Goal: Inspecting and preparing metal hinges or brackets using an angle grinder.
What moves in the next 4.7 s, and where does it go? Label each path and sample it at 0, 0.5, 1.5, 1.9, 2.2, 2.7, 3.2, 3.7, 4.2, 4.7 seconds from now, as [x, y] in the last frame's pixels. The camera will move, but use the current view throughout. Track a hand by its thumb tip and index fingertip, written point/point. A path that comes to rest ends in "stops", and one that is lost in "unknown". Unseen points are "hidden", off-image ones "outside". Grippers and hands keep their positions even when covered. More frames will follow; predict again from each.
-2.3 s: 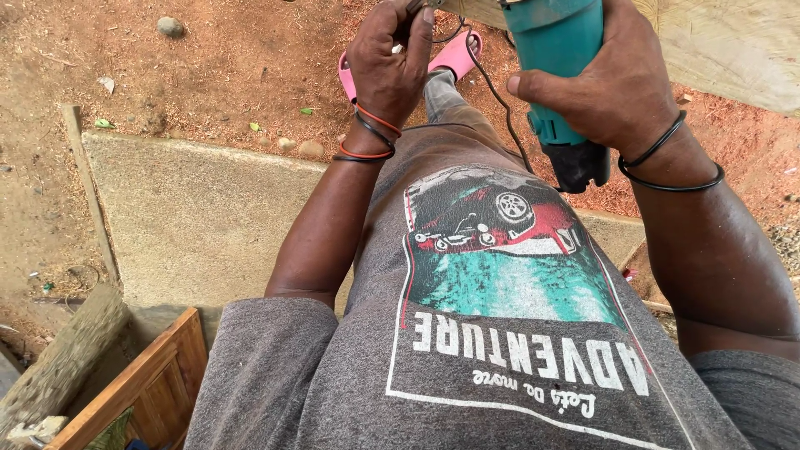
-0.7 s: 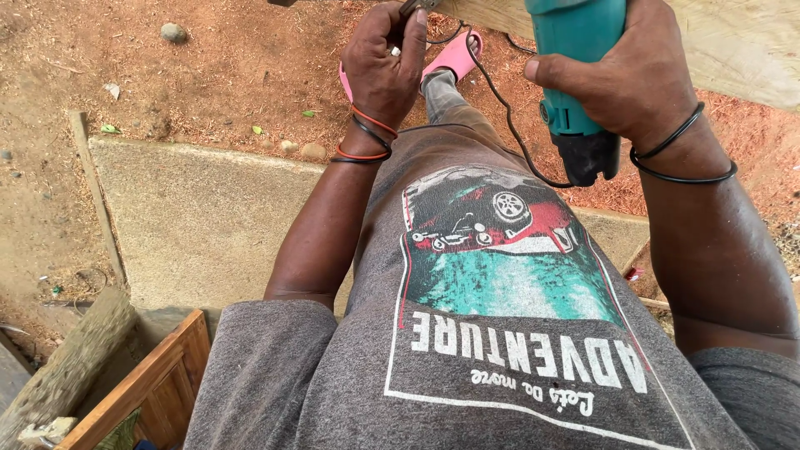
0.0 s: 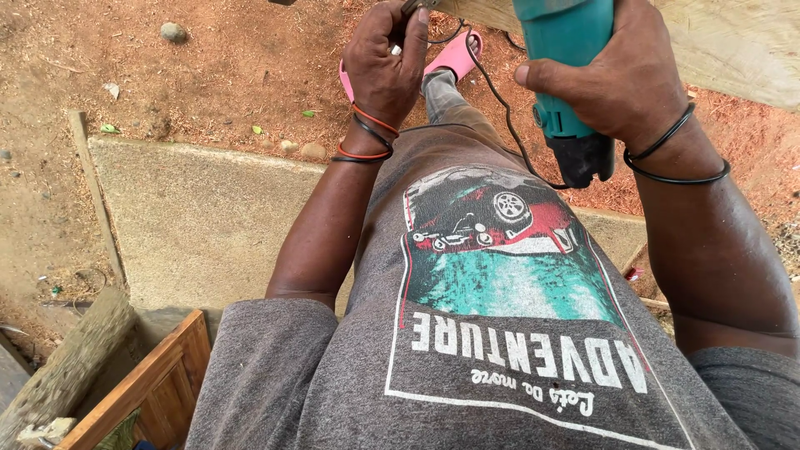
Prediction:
teal angle grinder: [569, 53] [552, 56] [528, 65] [541, 62] [556, 56] [577, 49] [586, 46] [572, 50] [552, 56] [531, 61]
right hand: [522, 79]/outside [506, 87]/[548, 1] [493, 105]/[530, 18] [500, 97]/[534, 6] [515, 88]/[553, 2] [533, 77]/outside [543, 75]/outside [529, 80]/[565, 1] [506, 88]/outside [495, 100]/[534, 13]

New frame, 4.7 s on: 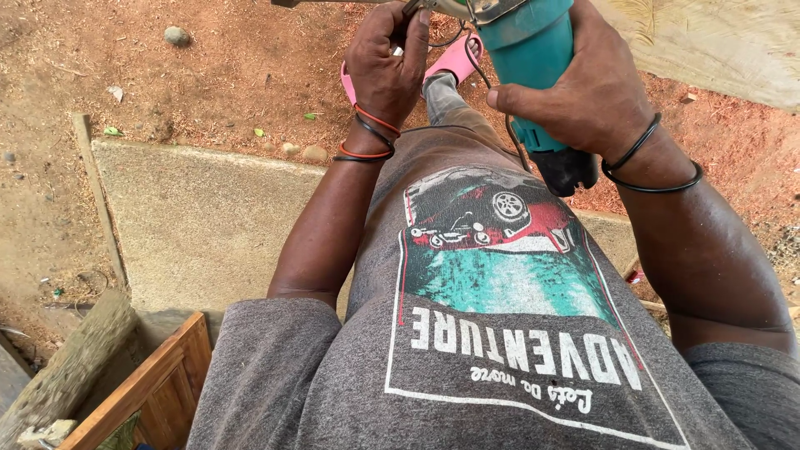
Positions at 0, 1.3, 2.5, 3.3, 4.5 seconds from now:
teal angle grinder: [532, 63] [590, 48] [540, 61] [547, 59] [709, 37]
slotted metal blade plate: [414, 6] [422, 7] [417, 7] [417, 5] outside
left hand: [423, 14]/[420, 14] [423, 17]/[419, 18] [422, 14]/[417, 20] [422, 14]/[416, 18] [560, 104]/[544, 57]
right hand: [496, 100]/[536, 15] [541, 67]/outside [507, 99]/[539, 17] [508, 96]/[541, 11] [728, 4]/outside

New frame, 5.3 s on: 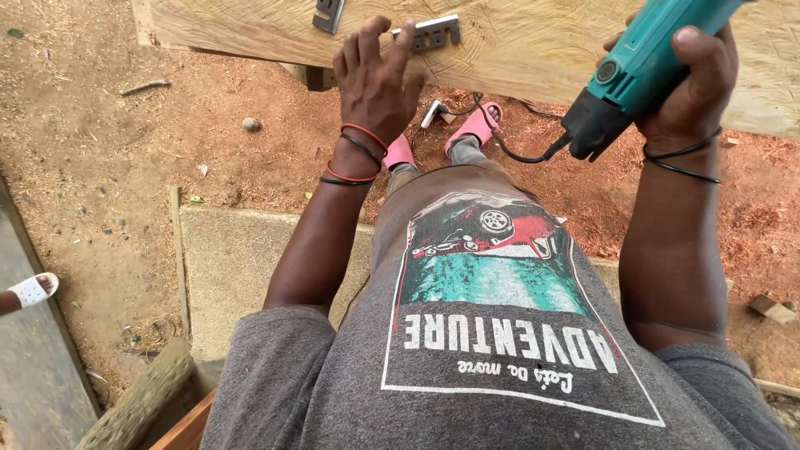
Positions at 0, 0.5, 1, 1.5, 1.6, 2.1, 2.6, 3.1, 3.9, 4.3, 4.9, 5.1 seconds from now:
teal angle grinder: [659, 44] [683, 36] [655, 22] [634, 23] [631, 24] [648, 50] stops
slotted metal blade plate: [426, 34] [421, 59] [419, 61] [431, 67] [447, 75] [523, 173] [531, 205] [534, 202] [532, 192] stops
left hand: [423, 75]/[407, 21] [399, 95]/[398, 62] [403, 79]/[403, 98] [412, 90]/[411, 93] [420, 95]/[418, 95] [476, 172]/[472, 160] [480, 203]/[474, 185] [480, 203]/[474, 188] [476, 198]/[472, 188] [473, 196]/[469, 185] [482, 198]/[477, 186] [483, 198]/[478, 186]
right hand: [684, 46]/[660, 9] [712, 28]/outside [618, 56]/[697, 5] [600, 61]/[678, 5] [601, 62]/[674, 7] [549, 187]/[566, 151] [556, 213]/[570, 194] [555, 215]/[571, 197] [543, 210]/[544, 183] [542, 210]/[543, 177] [528, 207]/[521, 179] [530, 207]/[525, 177]

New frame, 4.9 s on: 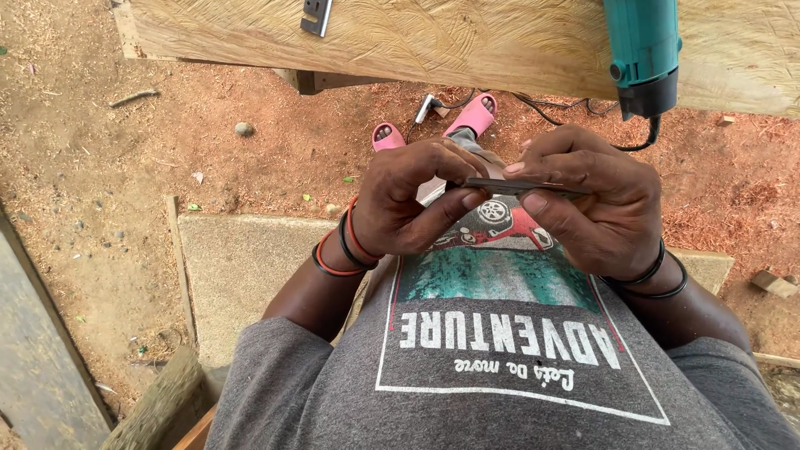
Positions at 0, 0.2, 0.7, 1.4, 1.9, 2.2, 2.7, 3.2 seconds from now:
slotted metal blade plate: [525, 188] [524, 186] [518, 190] [463, 147] [460, 146] [470, 136] [480, 167] [500, 196]
left hand: [479, 195]/[472, 183] [480, 195]/[474, 183] [482, 199]/[480, 181] [443, 129]/[456, 111] [441, 130]/[458, 110] [449, 140]/[459, 94] [507, 236]/[458, 86] [512, 256]/[490, 117]
right hand: [526, 201]/[517, 173] [528, 201]/[521, 172] [514, 203]/[495, 178] [471, 171]/[490, 167] [461, 173]/[479, 167] [475, 164]/[489, 159] [500, 203]/[523, 140] [515, 253]/[523, 107]

